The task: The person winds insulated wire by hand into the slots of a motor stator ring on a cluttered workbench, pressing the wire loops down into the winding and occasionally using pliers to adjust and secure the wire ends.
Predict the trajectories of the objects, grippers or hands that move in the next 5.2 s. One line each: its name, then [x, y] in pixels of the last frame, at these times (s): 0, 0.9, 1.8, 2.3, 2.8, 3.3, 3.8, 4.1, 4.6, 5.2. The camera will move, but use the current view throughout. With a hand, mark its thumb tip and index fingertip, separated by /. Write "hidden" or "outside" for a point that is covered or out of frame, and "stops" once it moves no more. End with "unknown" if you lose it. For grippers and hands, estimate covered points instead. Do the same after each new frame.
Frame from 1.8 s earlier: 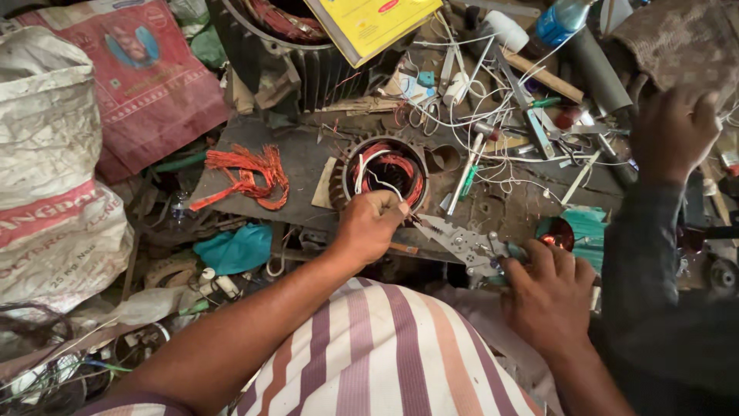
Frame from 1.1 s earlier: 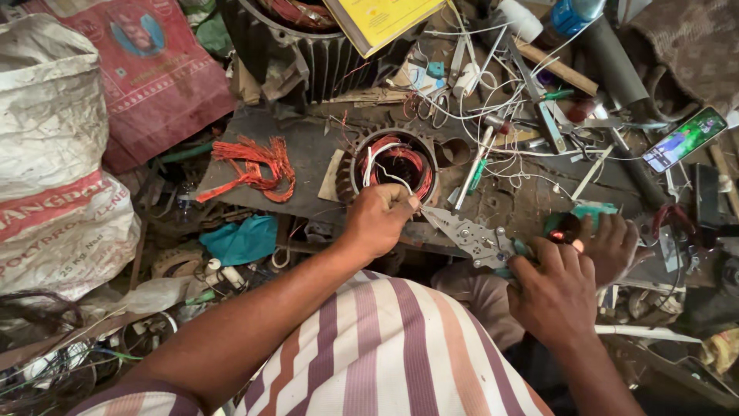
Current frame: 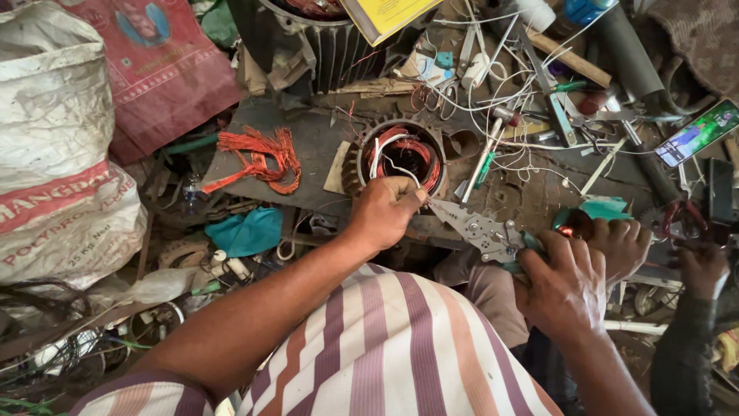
metal wire stripper pliers with green handles: [491, 237] [493, 237] [492, 265] [538, 231] [465, 240] [450, 211] [451, 207] [465, 198] [477, 184] [465, 171]
white sleeved lead wire: [409, 173] [408, 174] [409, 175] [403, 174] [423, 144] [421, 150] [417, 153] [421, 148] [399, 168] [389, 182]
left hand: [425, 191]/[414, 208] [425, 192]/[416, 209] [424, 196]/[414, 207] [420, 197]/[416, 206] [441, 154]/[439, 174] [438, 164]/[436, 176] [438, 166]/[439, 179] [439, 160]/[439, 175] [411, 189]/[421, 191] [389, 207]/[396, 209]
right hand: [519, 279]/[524, 260] [516, 281]/[525, 258] [523, 320]/[512, 303] [569, 305]/[535, 275] [492, 323]/[464, 278] [457, 281]/[433, 243] [439, 272]/[433, 244] [451, 257]/[452, 225] [466, 202]/[474, 199] [454, 174]/[464, 171]

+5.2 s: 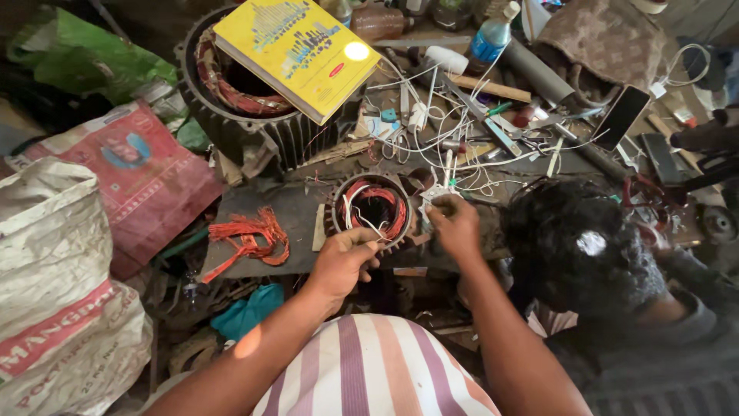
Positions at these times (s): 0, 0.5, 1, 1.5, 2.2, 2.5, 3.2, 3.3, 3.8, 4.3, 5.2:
white sleeved lead wire: [369, 224] [366, 228] [365, 229] [382, 206] [400, 199] [390, 196] [392, 190] [395, 188] [386, 191] [375, 186] [366, 199]
left hand: [375, 246]/[383, 246] [367, 250]/[378, 245] [368, 250]/[376, 245] [375, 224]/[383, 205] [391, 197]/[392, 185] [379, 189]/[380, 183] [363, 191]/[373, 178] [355, 191]/[370, 180] [375, 193]/[383, 184] [367, 192]/[376, 184] [358, 200]/[362, 194]
right hand: [424, 203]/[432, 198] [411, 203]/[409, 200] [438, 174]/[444, 176] [396, 231]/[388, 210] [423, 202]/[414, 193] [429, 194]/[422, 187] [402, 212]/[402, 209] [405, 214]/[404, 213] [395, 204]/[400, 202] [385, 200]/[381, 180] [376, 204]/[379, 197]

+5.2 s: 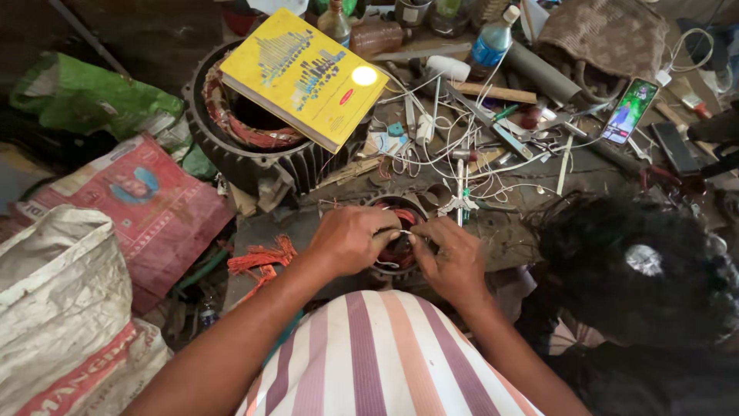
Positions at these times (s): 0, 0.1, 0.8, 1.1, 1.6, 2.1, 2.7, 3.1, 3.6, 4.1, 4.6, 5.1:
left hand: [393, 233]/[395, 226] [396, 236]/[400, 228] [388, 227]/[398, 205] [429, 222]/[434, 207] [454, 230]/[454, 216] [420, 207]/[413, 191] [391, 236]/[392, 225] [391, 235]/[394, 228] [392, 240]/[388, 230] [392, 243]/[394, 235] [395, 238]/[394, 237] [394, 247]/[391, 242]
right hand: [413, 236]/[416, 229] [414, 238]/[417, 232] [401, 245]/[408, 240] [410, 231]/[410, 218] [409, 237]/[409, 226] [400, 247]/[405, 235] [409, 238]/[412, 232] [410, 239]/[412, 234] [412, 242]/[413, 236] stops

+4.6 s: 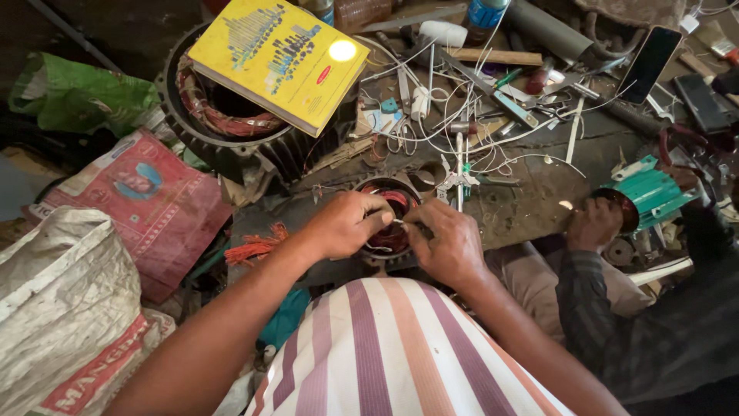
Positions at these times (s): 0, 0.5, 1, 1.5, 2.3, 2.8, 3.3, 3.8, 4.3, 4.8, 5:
white sleeved lead wire: [397, 221] [399, 224] [402, 213] [412, 203] [419, 200] [408, 195] [402, 215] [408, 215] [419, 209] [403, 209] [394, 221]
left hand: [390, 220]/[391, 219] [389, 231]/[385, 225] [394, 220]/[394, 219] [411, 211]/[411, 205] [415, 202]/[412, 198] [409, 208]/[407, 193] [393, 222]/[396, 217] [388, 219]/[388, 218] [400, 227]/[401, 208] [369, 229]/[360, 215] [377, 223]/[371, 205]
right hand: [407, 228]/[410, 221] [405, 229]/[407, 223] [414, 216]/[416, 210] [426, 208]/[427, 200] [429, 202]/[433, 196] [423, 197]/[427, 196] [412, 210]/[422, 217] [424, 214]/[435, 216] [445, 199]/[434, 198] [425, 221]/[417, 206] [407, 226]/[406, 217]

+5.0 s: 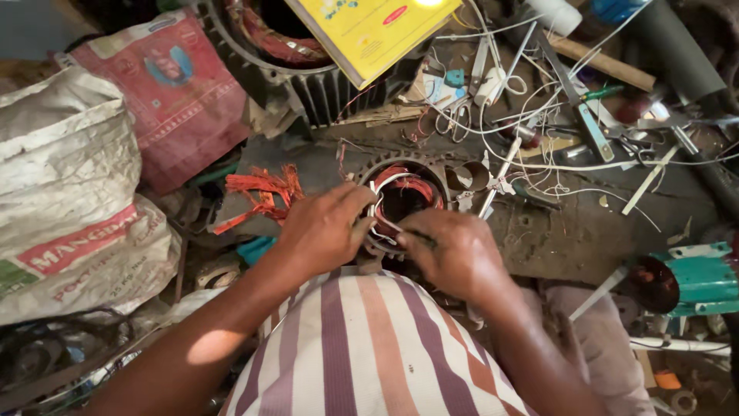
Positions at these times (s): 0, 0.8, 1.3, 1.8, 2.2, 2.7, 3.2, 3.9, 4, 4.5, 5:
white sleeved lead wire: [390, 225] [391, 225] [390, 235] [417, 243] [416, 243] [424, 207] [431, 210] [425, 216] [424, 216] [419, 221] [424, 223]
left hand: [371, 219]/[372, 197] [364, 201]/[358, 199] [374, 211]/[362, 209] [382, 235]/[378, 231] [374, 237]/[374, 230] [376, 233]/[372, 229] [393, 225]/[392, 227] [397, 225]/[439, 194] [401, 226]/[440, 202] [406, 227]/[435, 195] [409, 231]/[434, 203]
right hand: [401, 237]/[405, 226] [412, 240]/[414, 234] [416, 254]/[412, 246] [447, 251]/[435, 223] [442, 249]/[418, 222] [440, 195]/[437, 187] [440, 198]/[439, 189] [445, 208]/[457, 193] [442, 202]/[450, 195] [431, 208]/[446, 200] [436, 207]/[443, 193]

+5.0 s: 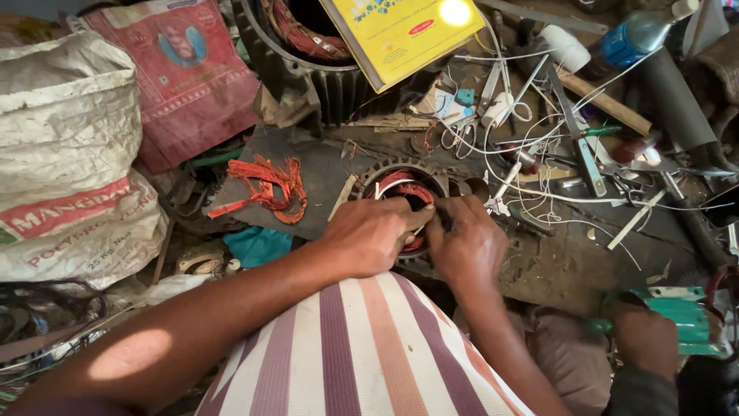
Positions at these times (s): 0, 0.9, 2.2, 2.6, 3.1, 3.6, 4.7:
white sleeved lead wire: [418, 231] [414, 236] [388, 241] [381, 243] [406, 235] stops
left hand: [404, 236]/[432, 212] [401, 244]/[409, 240] [374, 232]/[392, 223] [373, 231]/[370, 226] [387, 230]/[377, 217] [366, 182]/[377, 170] [362, 155]/[368, 130]
right hand: [433, 216]/[441, 203] [426, 229]/[436, 208] [406, 254]/[412, 243] [403, 251]/[412, 241] [440, 231]/[445, 223] [455, 247]/[460, 236] [425, 296]/[432, 292]

